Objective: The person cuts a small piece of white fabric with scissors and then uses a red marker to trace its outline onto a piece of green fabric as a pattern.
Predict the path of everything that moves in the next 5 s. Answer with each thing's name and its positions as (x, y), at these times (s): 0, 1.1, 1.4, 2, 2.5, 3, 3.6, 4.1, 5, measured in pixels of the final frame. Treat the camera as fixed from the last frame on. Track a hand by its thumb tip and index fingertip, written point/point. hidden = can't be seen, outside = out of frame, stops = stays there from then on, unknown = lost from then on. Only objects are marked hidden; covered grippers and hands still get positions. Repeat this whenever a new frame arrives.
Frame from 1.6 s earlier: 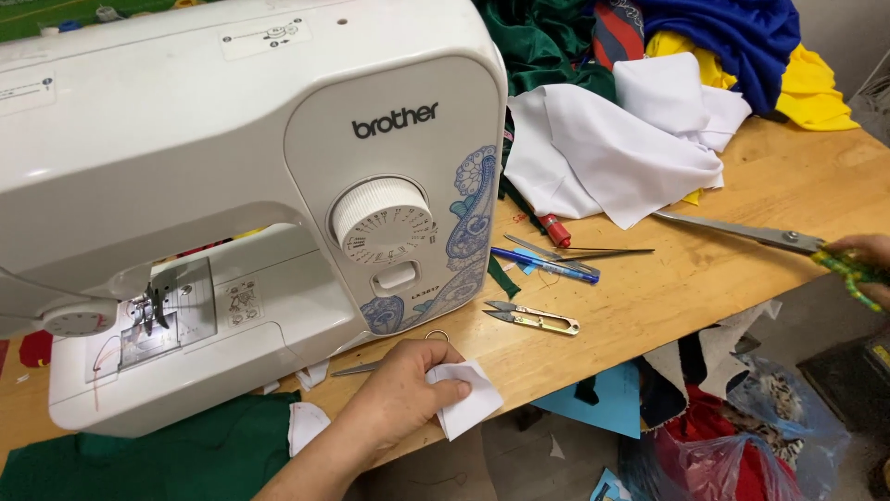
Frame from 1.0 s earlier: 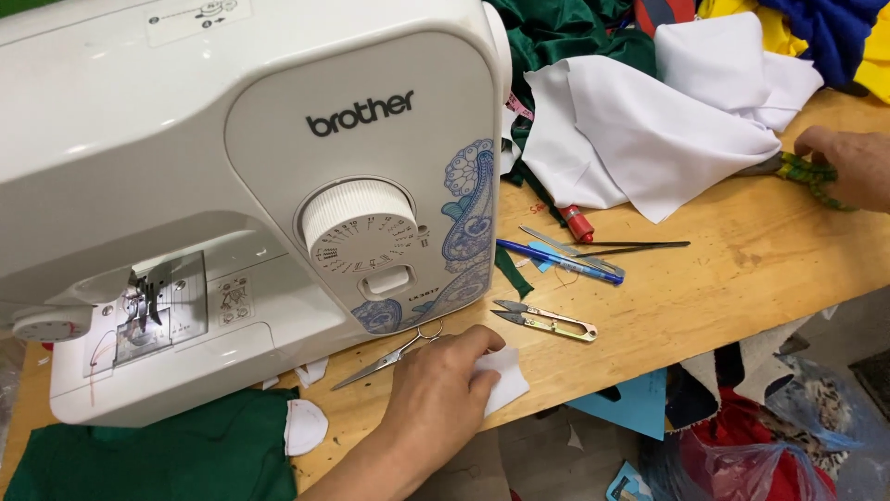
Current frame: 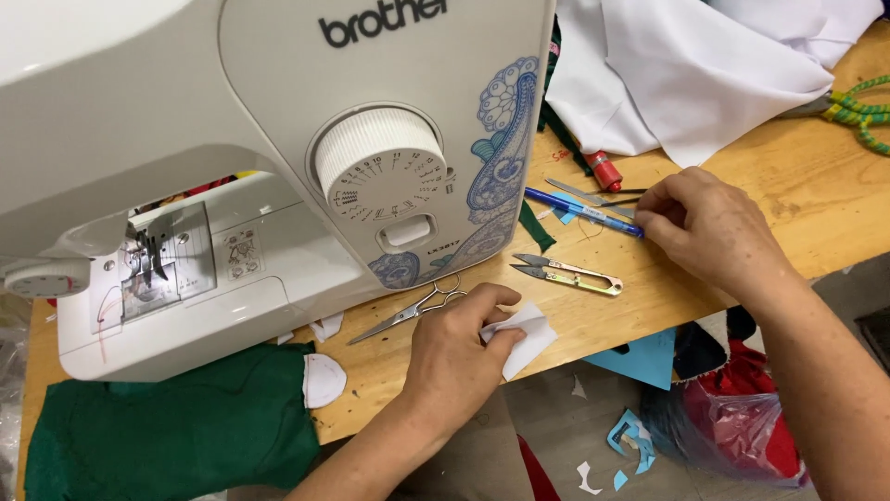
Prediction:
small folded white fabric piece: (520, 338) (500, 328) stops
flat pointed metal tool: (591, 199) (609, 208) (594, 236) (562, 295) (524, 366) (487, 359) (480, 359) (482, 360) (526, 353)

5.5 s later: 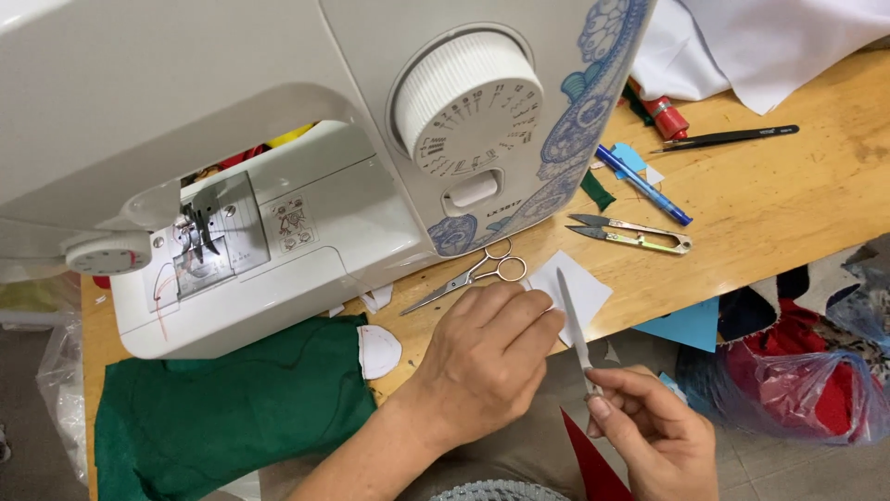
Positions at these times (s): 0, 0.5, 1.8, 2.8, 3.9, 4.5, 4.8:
small folded white fabric piece: (569, 295) (569, 295) (569, 295) (569, 295) (350, 464) (53, 394) (75, 378)
flat pointed metal tool: (577, 334) (563, 336) (561, 337) (562, 335) hidden outside outside
left hand: (531, 333)/(557, 320) (532, 326)/(555, 307) (532, 324)/(556, 311) (540, 324)/(556, 312) (327, 448)/(309, 461) (43, 389)/(26, 355) (65, 371)/(50, 344)
right hand: (591, 404)/(587, 377) (572, 404)/(570, 373) stops

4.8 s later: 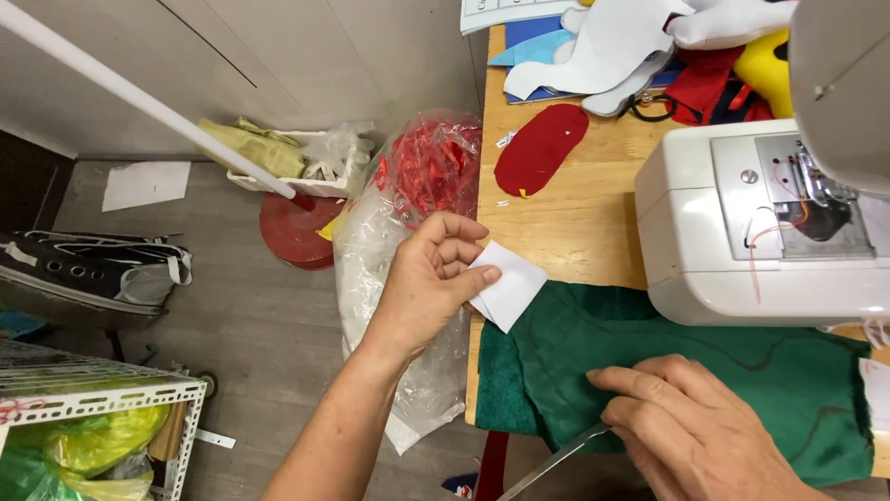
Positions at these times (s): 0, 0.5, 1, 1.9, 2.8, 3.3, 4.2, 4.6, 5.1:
flat pointed metal tool: (551, 462) (540, 455) (535, 453) (515, 388) (507, 371) (544, 410) (846, 391) stops
left hand: (499, 273)/(483, 238) (503, 281)/(483, 246) (500, 275)/(476, 243) (506, 275)/(489, 243) (493, 271)/(486, 230) (486, 321)/(522, 316) (499, 322)/(520, 310) (427, 355)/(467, 337) (487, 436)/(498, 410)
right hand: (618, 424)/(615, 422) (608, 415)/(602, 411) (606, 416)/(598, 407) (588, 368)/(575, 372) (586, 350)/(571, 358) (609, 395)/(599, 388) outside (390, 279)/(415, 259) (550, 210)/(550, 200)

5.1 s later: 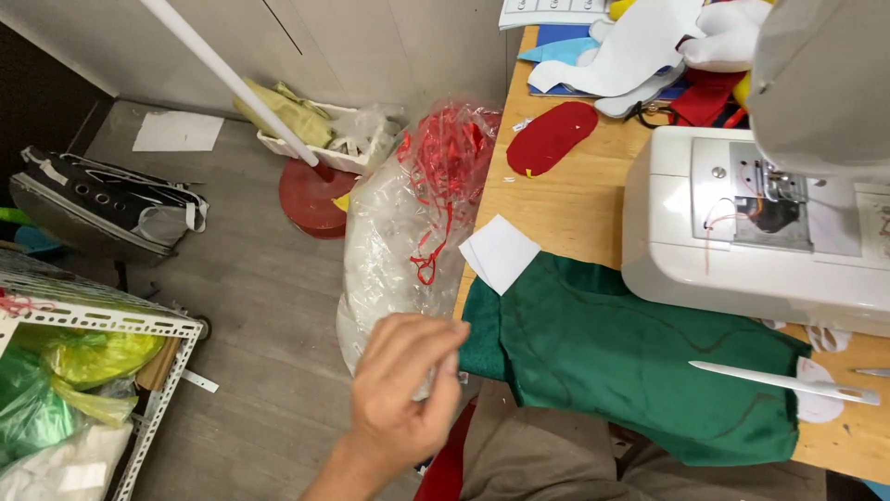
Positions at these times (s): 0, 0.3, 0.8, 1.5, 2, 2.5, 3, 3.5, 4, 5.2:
small folded white fabric piece: (499, 253) (499, 253) (499, 253) (499, 253) (497, 245) (488, 255) (490, 264) stops
red marker: hidden hidden (725, 493) (650, 396) (568, 331) (549, 348) (549, 356) (569, 349) (567, 347) (579, 317)
red marker cap: hidden hidden (591, 489) (557, 197) (547, 200) stops
left hand: (447, 351)/(461, 332) (485, 351)/(493, 342) (569, 476)/(542, 477) (553, 205)/(554, 170) (520, 278)/(498, 260) (498, 298)/(499, 270) (490, 286)/(494, 279) (486, 283)/(491, 277) (493, 290)/(495, 283) (512, 317)/(505, 279)
right hand: (548, 212)/(551, 203) (777, 304)/(772, 285) (709, 495)/(698, 464) (644, 425)/(663, 404) (550, 353)/(546, 321) (527, 394)/(523, 357) (538, 393)/(527, 368) (549, 385)/(534, 354) (559, 386)/(537, 357) (537, 307)/(554, 294)

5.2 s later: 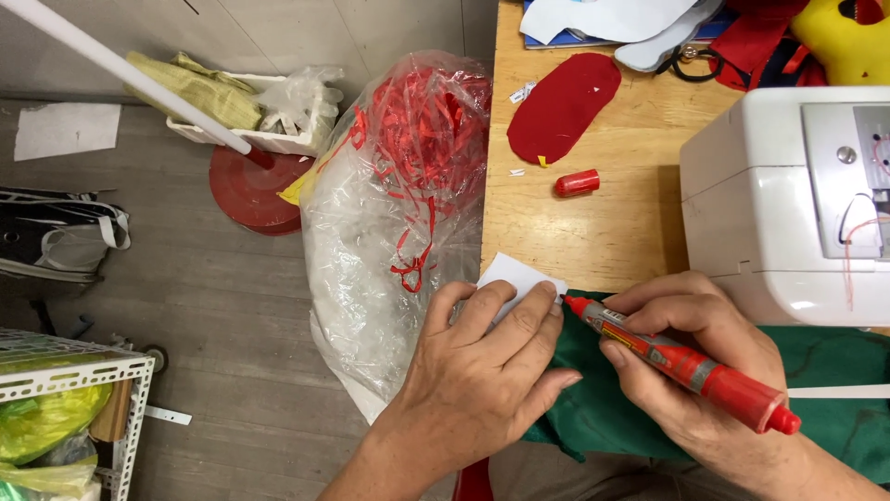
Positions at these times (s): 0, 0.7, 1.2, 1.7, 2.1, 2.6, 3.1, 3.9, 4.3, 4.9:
small folded white fabric piece: (519, 288) (520, 288) (519, 289) (521, 290) (521, 305) stops
red marker: (677, 362) (678, 362) (669, 361) (708, 374) (728, 415) (720, 412) (722, 413) (663, 402) (668, 402) (697, 389)
left hand: (582, 372)/(557, 313) (581, 372)/(559, 312) (579, 374)/(557, 313) (576, 375)/(553, 323) (540, 370)/(538, 350) (534, 346)/(537, 341) (530, 350)/(537, 350) (531, 346)/(543, 336) (532, 347)/(545, 336) (540, 343)/(542, 335)
right hand: (606, 346)/(632, 329) (604, 346)/(630, 330) (601, 348)/(627, 330) (627, 354)/(655, 341) (643, 398)/(667, 384) (645, 396)/(667, 379) (646, 399)/(672, 382) (594, 398)/(611, 379) (601, 396)/(618, 373) (622, 381)/(650, 365)

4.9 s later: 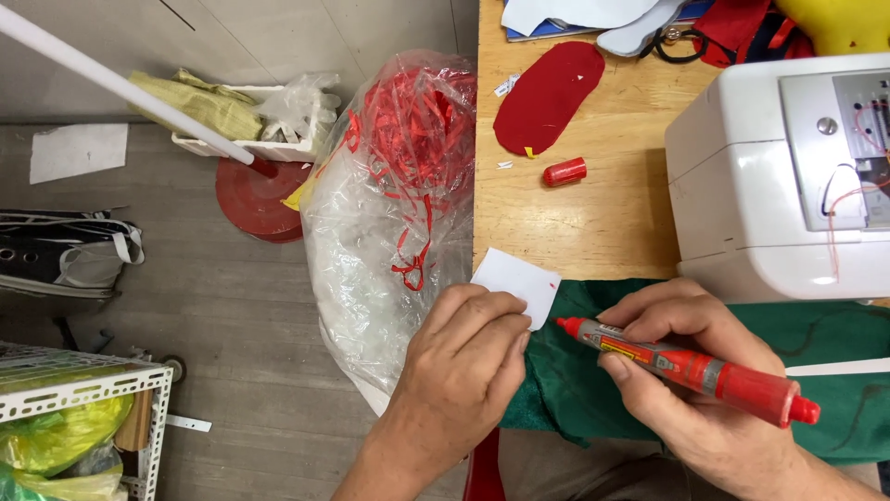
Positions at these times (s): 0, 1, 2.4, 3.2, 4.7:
red marker: (681, 366) (707, 367) (651, 386) (677, 385) (661, 387)
right hand: (609, 362)/(635, 345) (635, 357)/(659, 345) (588, 383)/(602, 369) (604, 375)/(622, 364) (588, 385)/(603, 370)

